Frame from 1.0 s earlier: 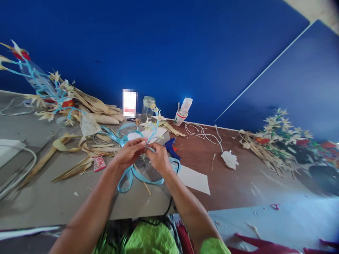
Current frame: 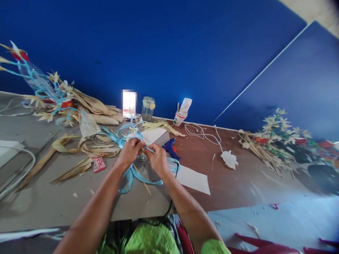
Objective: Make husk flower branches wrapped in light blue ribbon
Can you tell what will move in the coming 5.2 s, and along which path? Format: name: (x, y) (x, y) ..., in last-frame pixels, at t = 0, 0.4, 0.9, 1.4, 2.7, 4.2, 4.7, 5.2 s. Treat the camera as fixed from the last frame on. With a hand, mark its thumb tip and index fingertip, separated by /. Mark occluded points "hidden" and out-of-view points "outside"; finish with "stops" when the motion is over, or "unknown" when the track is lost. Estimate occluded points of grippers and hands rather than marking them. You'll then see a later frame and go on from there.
husk flower branch with blue-wrapped stem: (136, 132) (136, 132) (134, 131) (129, 130) hidden (129, 128) stops
light blue ribbon with spool: (133, 169) (133, 169) (132, 169) (131, 164) hidden (132, 160) stops
blue hot glue gun: (171, 148) (171, 148) (171, 148) (171, 148) (168, 148) (189, 136) (163, 150) (157, 155)
left hand: (145, 143)/(142, 149) (145, 143)/(142, 148) (143, 143)/(140, 148) (137, 139)/(133, 145) unknown
right hand: (146, 150)/(145, 152) (143, 150)/(145, 151) (146, 148)/(147, 151) (155, 144)/(154, 140) (169, 144)/(169, 146) (187, 137)/(181, 133) (157, 157)/(156, 156) (150, 161)/(156, 163)

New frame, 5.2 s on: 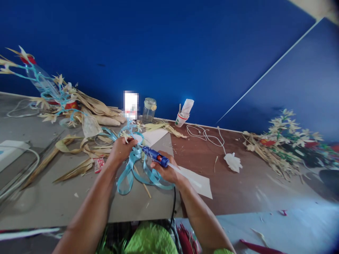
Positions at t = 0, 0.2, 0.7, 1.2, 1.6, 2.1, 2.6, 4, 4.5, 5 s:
blue hot glue gun: (157, 157) (154, 158) (152, 158) (151, 159) (151, 161) (152, 159) (152, 158) (151, 159) (167, 146) (167, 153)
right hand: (151, 163)/(156, 164) (149, 163)/(156, 166) (146, 164)/(156, 165) (147, 165)/(156, 166) (146, 167)/(156, 167) (147, 165)/(156, 166) (147, 164)/(157, 166) (146, 164)/(155, 165) (164, 151)/(168, 149) (163, 143)/(159, 141)

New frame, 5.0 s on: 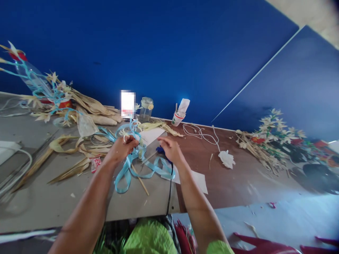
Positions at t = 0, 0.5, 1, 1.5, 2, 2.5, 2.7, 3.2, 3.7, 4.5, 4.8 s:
light blue ribbon with spool: (130, 161) (130, 161) (129, 161) (129, 163) (130, 165) (129, 170) (130, 170) (130, 170) (128, 168) (128, 165) (129, 161)
left hand: (140, 142)/(135, 145) (139, 142)/(135, 147) (139, 141)/(135, 144) (139, 142)/(134, 145) (141, 142)/(135, 144) (144, 140)/(138, 143) (146, 141)/(144, 140) (144, 140)/(141, 141) (141, 140)/(140, 145) (145, 143)/(145, 144) (138, 140)/(137, 142)
right hand: (160, 142)/(156, 140) (138, 147)/(139, 152) (140, 149)/(137, 150) (140, 151)/(137, 153) (141, 151)/(137, 155) (140, 150)/(138, 150) (145, 146)/(144, 147) (143, 146)/(144, 148) (143, 147)/(144, 149) (147, 145)/(147, 146) (145, 144)/(146, 148)

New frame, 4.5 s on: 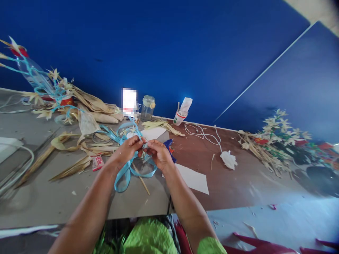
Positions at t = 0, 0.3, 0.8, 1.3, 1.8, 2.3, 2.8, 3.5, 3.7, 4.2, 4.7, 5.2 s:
husk flower branch with blue-wrapped stem: (135, 128) (128, 128) (117, 115) (108, 108) (109, 108) (113, 112) (114, 111) (103, 109) (102, 110) (110, 110) (118, 112) (115, 110)
light blue ribbon with spool: (129, 164) (130, 160) (132, 156) (131, 151) (130, 148) (130, 151) (131, 151) (130, 150) (130, 150) (131, 149) (132, 151) (129, 152)
left hand: (146, 143)/(146, 143) (139, 139)/(139, 140) (130, 132)/(131, 132) (120, 128)/(121, 127) (122, 130)/(123, 129) (124, 128)/(127, 129) (121, 128)/(125, 129) (115, 128)/(119, 126) (117, 128)/(119, 126) (121, 129)/(124, 128) (127, 130)/(130, 130) (127, 132)/(130, 132)
right hand: (148, 144)/(149, 146) (147, 143)/(147, 147) (162, 131)/(161, 131) (148, 132)/(149, 131) (142, 124)/(139, 128) (136, 132)/(132, 134) (135, 133)/(134, 137) (144, 131)/(142, 130) (143, 132)/(140, 132) (150, 138)/(146, 138) (144, 140)/(146, 142) (131, 135)/(137, 130)

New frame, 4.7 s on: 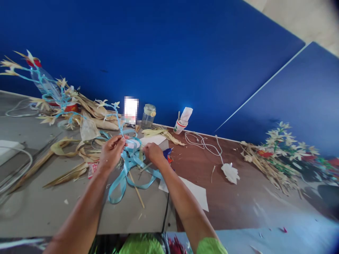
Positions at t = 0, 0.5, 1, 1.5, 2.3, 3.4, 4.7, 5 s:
husk flower branch with blue-wrapped stem: (118, 120) (116, 118) (114, 116) (97, 121) (89, 118) (93, 118) (113, 124) (115, 125)
light blue ribbon with spool: (129, 160) (126, 160) (126, 159) (126, 156) (128, 153) (166, 114) (154, 128) (153, 127)
black-handled scissors: hidden hidden hidden hidden hidden (141, 138) (140, 136) (148, 136)
left hand: (125, 138)/(128, 138) (126, 140)/(129, 140) (122, 140)/(125, 138) (115, 137)/(118, 137) (111, 136)/(115, 137) (114, 138)/(118, 136) (129, 141)/(130, 137) (129, 141)/(129, 136)
right hand: (143, 147)/(144, 150) (130, 142)/(137, 137) (129, 142)/(134, 127) (146, 142)/(153, 135) (135, 137)/(134, 138) (183, 101)/(179, 99) (146, 139)/(139, 134) (153, 139)/(149, 138)

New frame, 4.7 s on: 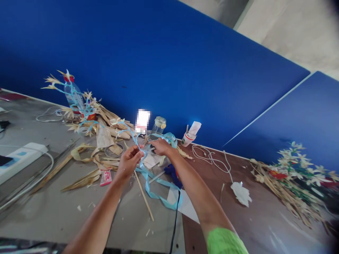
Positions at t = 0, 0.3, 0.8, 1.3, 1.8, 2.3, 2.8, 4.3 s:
husk flower branch with blue-wrapped stem: (131, 134) (132, 135) (138, 134) (126, 134) (112, 140) (119, 143) (120, 143) (131, 149)
black-handled scissors: (152, 146) (161, 147) (171, 153) (167, 167) (149, 178) (149, 176) (149, 174) (163, 170)
left hand: (144, 151)/(144, 147) (143, 151)/(143, 146) (144, 151)/(145, 147) (140, 149)/(140, 148) (136, 146)/(133, 146) (136, 146)/(134, 146) (140, 148)/(139, 148) (150, 156)/(150, 158)
right hand: (156, 150)/(149, 144) (163, 150)/(159, 148) (169, 151)/(166, 147) (169, 169)/(159, 161) (148, 183)/(143, 175) (141, 183)/(140, 173) (141, 182)/(142, 171) (155, 173)/(149, 166)

